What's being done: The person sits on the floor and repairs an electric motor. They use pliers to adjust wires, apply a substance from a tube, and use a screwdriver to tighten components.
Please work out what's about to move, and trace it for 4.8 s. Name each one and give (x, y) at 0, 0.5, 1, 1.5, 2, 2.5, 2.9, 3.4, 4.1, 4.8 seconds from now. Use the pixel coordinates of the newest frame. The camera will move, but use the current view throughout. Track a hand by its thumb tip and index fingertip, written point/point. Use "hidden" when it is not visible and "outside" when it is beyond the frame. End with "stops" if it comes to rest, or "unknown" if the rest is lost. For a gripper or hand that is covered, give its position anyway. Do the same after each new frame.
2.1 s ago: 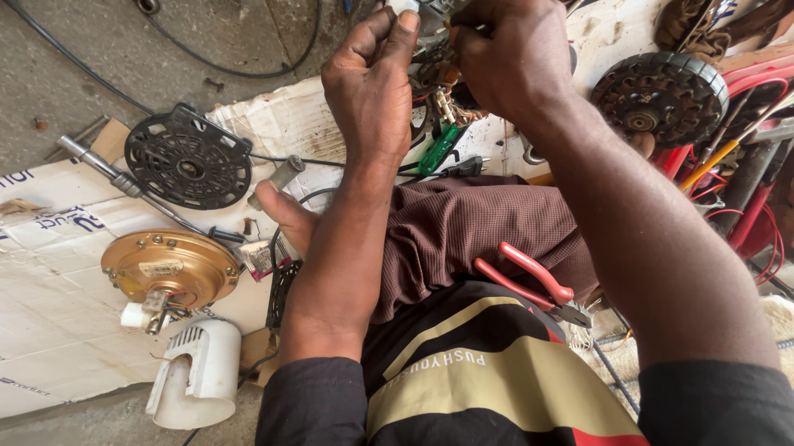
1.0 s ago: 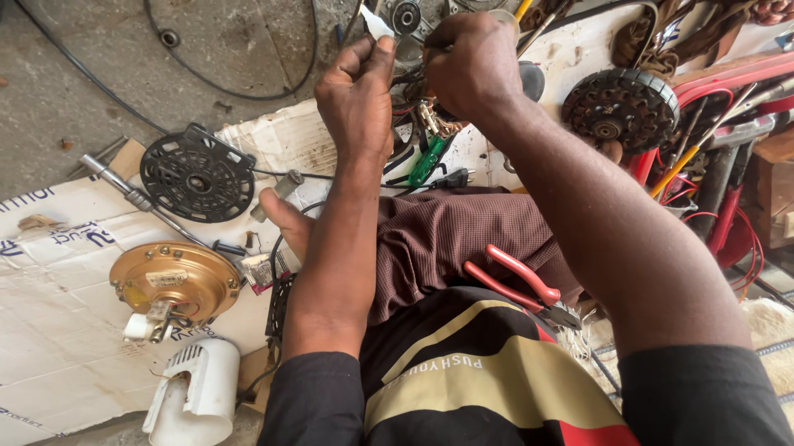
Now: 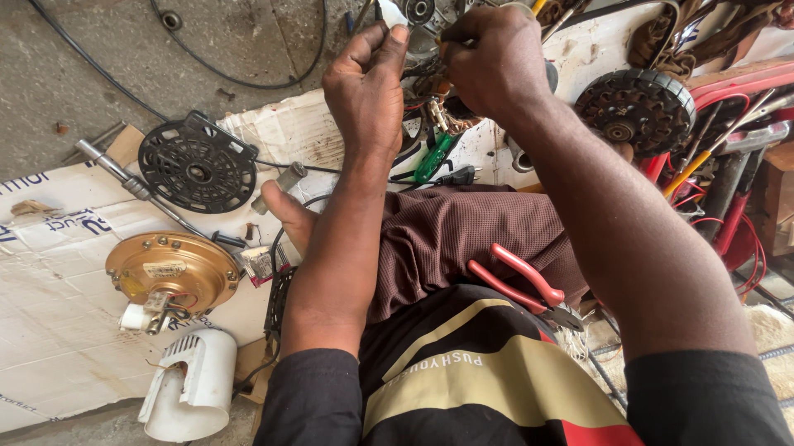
small white tube: (391, 12) (392, 10) (397, 11) (398, 10) (387, 11) (391, 12) (367, 18) (327, 93) (397, 119) (473, 47)
small yellow screwdriver: (440, 43) (441, 35) (442, 33) (444, 37) (440, 35) (441, 41) (551, 126) (539, 156) (488, 149) (486, 141)
left hand: (397, 31)/(398, 20) (396, 29)/(396, 17) (402, 31)/(403, 20) (407, 33)/(405, 24) (395, 31)/(396, 19) (402, 33)/(402, 21) (381, 43)/(382, 29) (344, 108)/(347, 103) (405, 142)/(405, 128) (472, 66)/(472, 46)
right hand: (448, 40)/(445, 33) (452, 36)/(451, 30) (453, 35)/(449, 26) (455, 38)/(448, 32) (447, 44)/(447, 35) (448, 46)/(447, 39) (563, 122)/(559, 96) (543, 182)/(557, 157) (492, 176)/(496, 152) (482, 63)/(480, 49)

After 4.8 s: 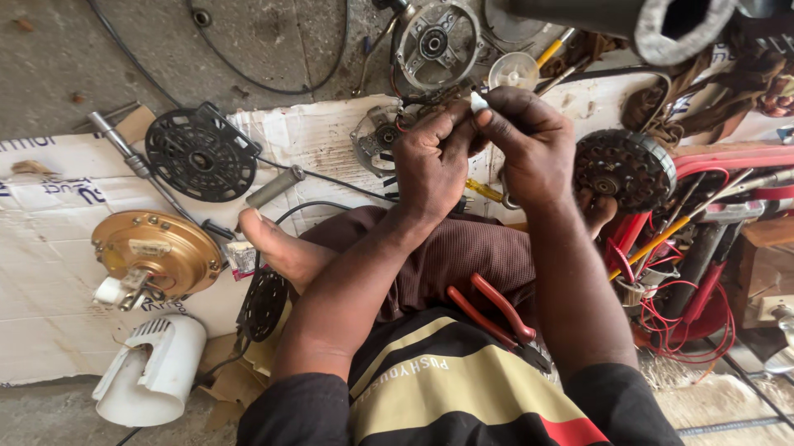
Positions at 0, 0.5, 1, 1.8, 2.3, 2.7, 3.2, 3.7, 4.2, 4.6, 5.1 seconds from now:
small white tube: (479, 103) (437, 55) (435, 52) (460, 50) (522, 139) (520, 182) (535, 176) (537, 177) (622, 165) (649, 176) (618, 153)
thin dark metal blade: hidden (387, 53) (389, 52) (391, 82) hidden hidden hidden hidden (252, 233) (247, 235) (194, 316)
left hand: (476, 118)/(478, 102) (384, 85)/(378, 67) (392, 85)/(383, 67) (376, 80)/(371, 64) (293, 104)/(294, 97) (185, 201)/(178, 192) (211, 231)/(207, 223) (229, 227)/(227, 219) (252, 238)/(249, 229) (249, 242)/(245, 235) (232, 248)/(228, 242)
right hand: (485, 118)/(484, 105) (448, 60)/(448, 39) (446, 53)/(445, 40) (472, 62)/(476, 43) (527, 159)/(535, 149) (523, 195)/(536, 186) (538, 187)/(541, 168) (533, 194)/(532, 175) (615, 180)/(633, 163) (642, 187)/(659, 173) (603, 166)/(631, 149)

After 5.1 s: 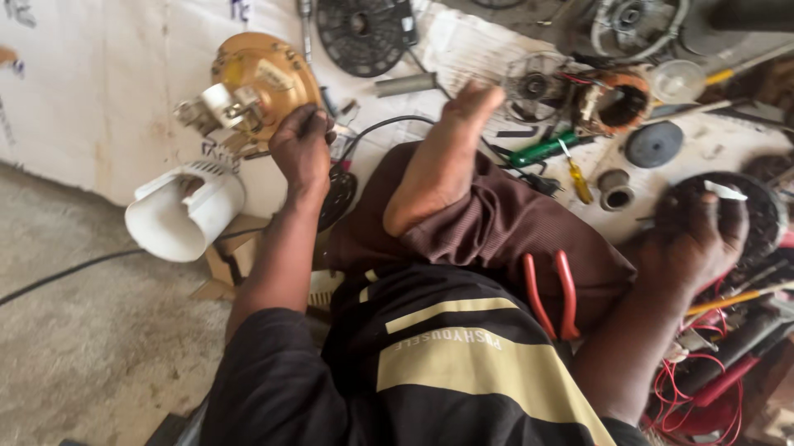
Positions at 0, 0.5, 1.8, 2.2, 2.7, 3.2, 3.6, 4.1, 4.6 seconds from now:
small white tube: (725, 191) (733, 171) (720, 160) (776, 105) hidden hidden hidden hidden hidden
thin dark metal blade: (257, 155) (237, 159) (319, 141) stops
left hand: (321, 112)/(319, 105) (295, 135)/(293, 130) (264, 187)/(259, 189) (243, 170)/(234, 163) (243, 178)/(235, 177) (258, 180)/(254, 176) (466, 149)/(462, 129) (595, 346)/(637, 284) (579, 272)/(571, 237)
right hand: (704, 196)/(738, 192) (718, 180)/(741, 176) (715, 167)/(731, 160) (762, 117)/(773, 111) outside outside (598, 230)/(611, 190) (541, 263)/(575, 173) (601, 189)/(612, 129)

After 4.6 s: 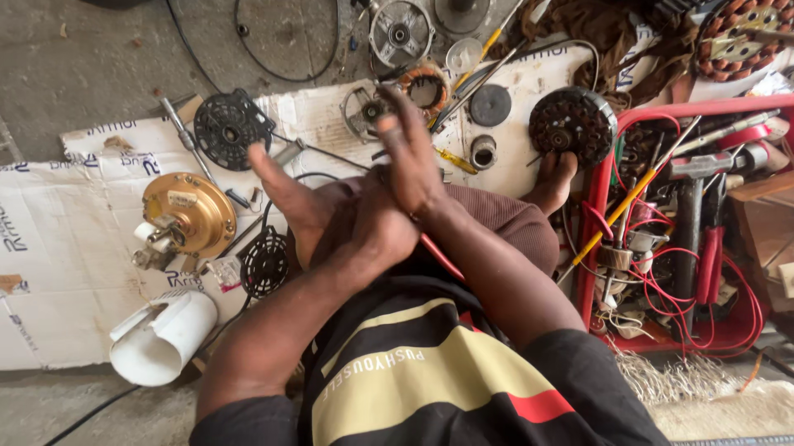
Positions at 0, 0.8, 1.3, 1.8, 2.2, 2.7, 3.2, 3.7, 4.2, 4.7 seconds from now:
small yellow screwdriver: (454, 159) (447, 149) (416, 128) (405, 133) (403, 124) (405, 127) (403, 127) (403, 125) (398, 117) hidden
small silver motor end cover: (366, 111) (384, 106) (385, 104) (382, 106) (384, 106) (385, 106) (386, 108) (394, 116) (396, 121) (390, 109)
left hand: (433, 195)/(416, 175) (372, 103)/(354, 92) (374, 100)/(358, 101) (370, 99)/(354, 94) (372, 98)/(352, 99) (370, 101)/(353, 103) (373, 102)/(354, 106) (372, 113)/(355, 118) (375, 116)/(357, 125) (371, 102)/(357, 106)
right hand: (385, 124)/(388, 91) (457, 154)/(455, 155) (408, 125)/(414, 109) (399, 130)/(400, 117) (396, 120)/(398, 106) (402, 127)/(405, 116) (400, 123)/(402, 113) (404, 126)/(405, 113) (398, 111)/(399, 104) (400, 95)/(395, 99)

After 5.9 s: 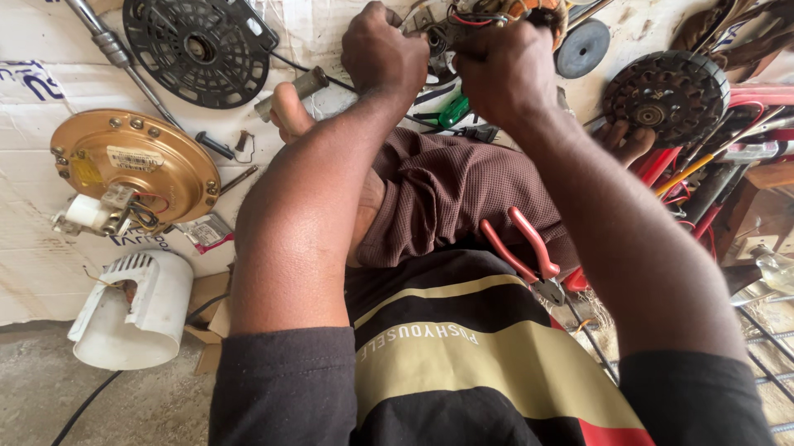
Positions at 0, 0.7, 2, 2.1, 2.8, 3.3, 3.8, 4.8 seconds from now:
long metal rod with yellow sleeve: (686, 172) (686, 172) (686, 172) (686, 172) (684, 229) outside (591, 76) (574, 59)
small silver motor end cover: (433, 40) (427, 46) (414, 38) (424, 42) (429, 32) (440, 45) (440, 35) (436, 23)
left hand: (417, 32)/(392, 25) (411, 40)/(395, 38) (411, 43)/(386, 39) (411, 42)/(389, 36) (416, 37)/(392, 15) (428, 46)/(411, 20) (424, 33)/(402, 17) (423, 13)/(407, 5)
right hand: (461, 52)/(454, 40) (465, 29)/(471, 28) (556, 171)/(555, 154) (607, 183)/(608, 168) (726, 231)/(714, 222) (791, 222)/outside (582, 83)/(606, 79) (570, 63)/(602, 50)

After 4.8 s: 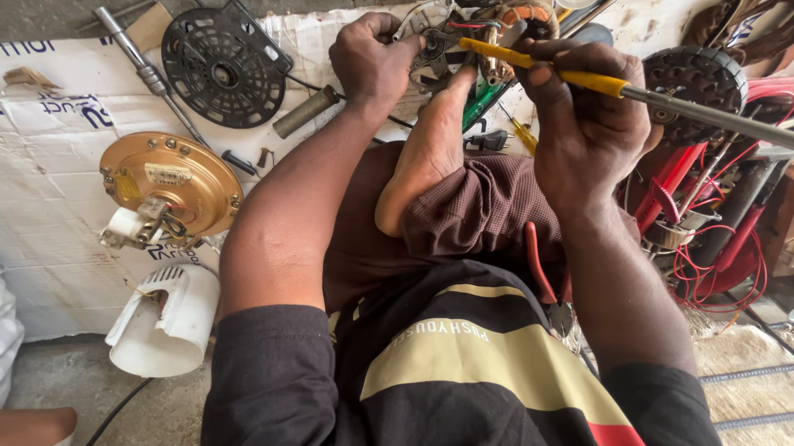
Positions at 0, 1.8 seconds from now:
right hand: (540, 73)/(568, 60) (616, 337)/(613, 326)

